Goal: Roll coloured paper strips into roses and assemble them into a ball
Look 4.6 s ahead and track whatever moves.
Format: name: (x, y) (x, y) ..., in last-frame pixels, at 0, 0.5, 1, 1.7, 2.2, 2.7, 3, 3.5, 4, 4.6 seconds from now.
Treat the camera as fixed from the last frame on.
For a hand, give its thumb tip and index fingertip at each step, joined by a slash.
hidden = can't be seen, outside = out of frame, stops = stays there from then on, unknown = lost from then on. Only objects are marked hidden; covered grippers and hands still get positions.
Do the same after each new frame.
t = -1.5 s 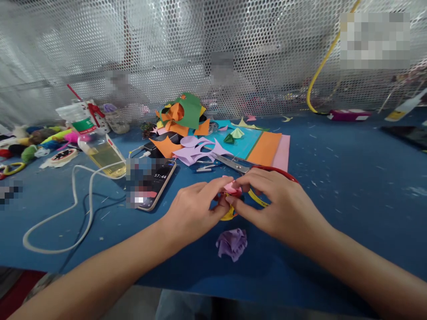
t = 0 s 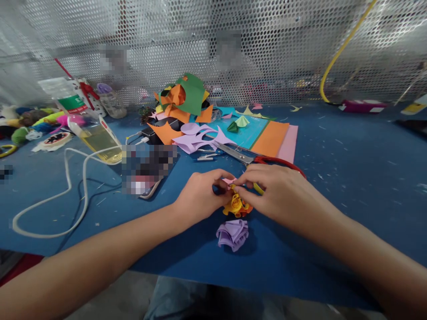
multicoloured paper rose cluster: (234, 198) (238, 195) (243, 205) (248, 212) (250, 213) (250, 213) (249, 213) (249, 212) (243, 209) (238, 203)
left hand: (227, 192)/(235, 182) (236, 183)/(238, 184) (240, 190)/(247, 192) (238, 192)/(249, 196) (239, 191)/(250, 193) (245, 195)/(251, 193) (242, 193)/(251, 194) (242, 192)/(243, 188) (239, 194)/(240, 198) (234, 187)/(236, 193)
right hand: (240, 184)/(238, 187) (246, 179)/(247, 189) (247, 184)/(251, 196) (248, 184)/(255, 199) (251, 186)/(253, 198) (249, 187)/(252, 197) (249, 187)/(252, 198) (249, 188)/(255, 201) (246, 186)/(244, 189) (246, 188)/(246, 198)

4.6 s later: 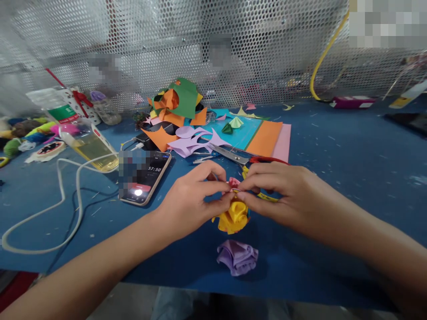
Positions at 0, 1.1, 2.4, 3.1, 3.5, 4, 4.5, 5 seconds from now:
multicoloured paper rose cluster: (234, 207) (239, 217) (237, 227) (234, 215) (234, 207) (234, 204) (230, 203) (230, 200)
purple paper rose: (237, 256) (237, 256) (237, 256) (228, 258) (223, 249) (223, 256) stops
left hand: (229, 191)/(231, 196) (235, 198)/(239, 203) (230, 201)/(228, 215) (236, 198)/(237, 205) (230, 199)/(234, 204) (233, 196)/(236, 199) (230, 196)/(233, 204) (230, 200)/(230, 204)
right hand: (240, 192)/(241, 201) (245, 195)/(244, 207) (239, 202)/(239, 211) (242, 196)/(241, 201) (241, 193)/(240, 200) (244, 191)/(238, 197) (239, 194)/(237, 200) (238, 198)/(232, 204)

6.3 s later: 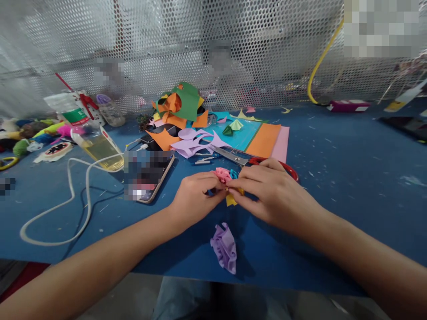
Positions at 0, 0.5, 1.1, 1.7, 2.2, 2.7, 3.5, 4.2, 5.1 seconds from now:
multicoloured paper rose cluster: (228, 185) (233, 177) (234, 178) (234, 180) (236, 180) (234, 180) (232, 180) (234, 180) (228, 186)
left hand: (228, 188)/(226, 193) (229, 192)/(229, 188) (225, 181)/(225, 181) (227, 190)/(234, 188) (228, 189)/(236, 189) (230, 189)/(239, 182) (227, 182)/(226, 176) (224, 191)/(240, 186) (226, 182)/(233, 184)
right hand: (234, 186)/(230, 188) (260, 184)/(241, 189) (269, 203)/(243, 202) (275, 198)/(243, 200) unknown

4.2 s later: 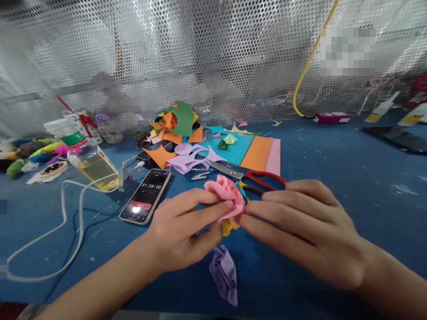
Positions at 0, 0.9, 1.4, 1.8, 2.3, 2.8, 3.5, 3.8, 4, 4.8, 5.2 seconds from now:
multicoloured paper rose cluster: (228, 203) (224, 206) (225, 209) (225, 208) (223, 209) (223, 206) (221, 210) (220, 210) (223, 212) (223, 218) (228, 218)
left hand: (219, 215)/(234, 209) (222, 202)/(229, 204) (227, 206)/(229, 208) (227, 208)/(224, 211) (228, 209)/(223, 211) (212, 186)/(210, 184) (222, 203)/(224, 201) (221, 203)/(226, 205) (225, 208)/(228, 209) (230, 208)/(230, 207) (231, 211)/(231, 205)
right hand: (262, 225)/(241, 224) (235, 203)/(233, 207) (233, 202)/(234, 209) (232, 204)/(232, 210) (230, 207)/(230, 212) (237, 206)/(232, 209) (225, 207)/(225, 207) (228, 200)/(232, 206) (230, 198)/(233, 205) (232, 201)/(239, 211) (234, 203)/(238, 209)

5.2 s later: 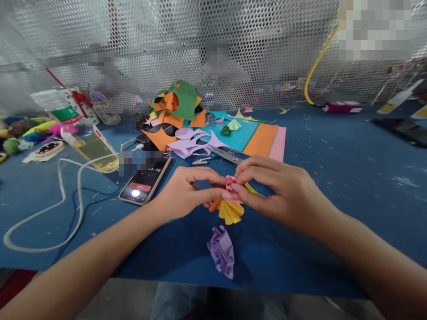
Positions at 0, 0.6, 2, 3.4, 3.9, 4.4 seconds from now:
multicoloured paper rose cluster: (229, 200) (231, 199) (234, 193) (234, 184) (234, 190) (233, 193)
left hand: (233, 193)/(232, 187) (227, 190)/(233, 187) (229, 185)/(226, 186) (224, 171)/(221, 168) (232, 195)/(236, 185) (228, 191)/(234, 188)
right hand: (236, 185)/(239, 191) (238, 189)/(238, 193) (243, 183)/(240, 188) (247, 184)/(237, 181) (244, 181)/(245, 192) (242, 185)/(242, 195)

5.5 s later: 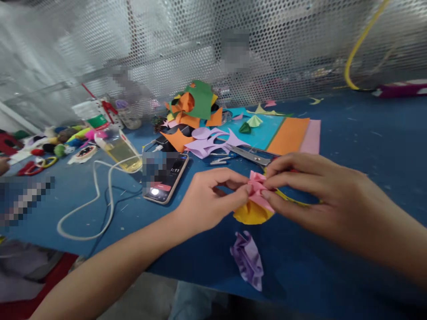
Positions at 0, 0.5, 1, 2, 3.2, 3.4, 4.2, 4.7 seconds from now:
multicoloured paper rose cluster: (256, 197) (249, 199) (250, 194) (250, 177) (254, 172) stops
left hand: (251, 188)/(252, 191) (250, 186)/(251, 188) (252, 193)/(246, 191) (235, 163)/(231, 167) (237, 170)/(229, 170) (235, 171)/(230, 170) (241, 177)/(236, 174) (243, 180)/(240, 171)
right hand: (263, 189)/(263, 197) (261, 190)/(261, 193) (256, 185)/(259, 194) (258, 191)/(254, 148) (270, 196)/(264, 144) (269, 195)/(263, 145) (278, 175)/(262, 144) (277, 176)/(261, 146)

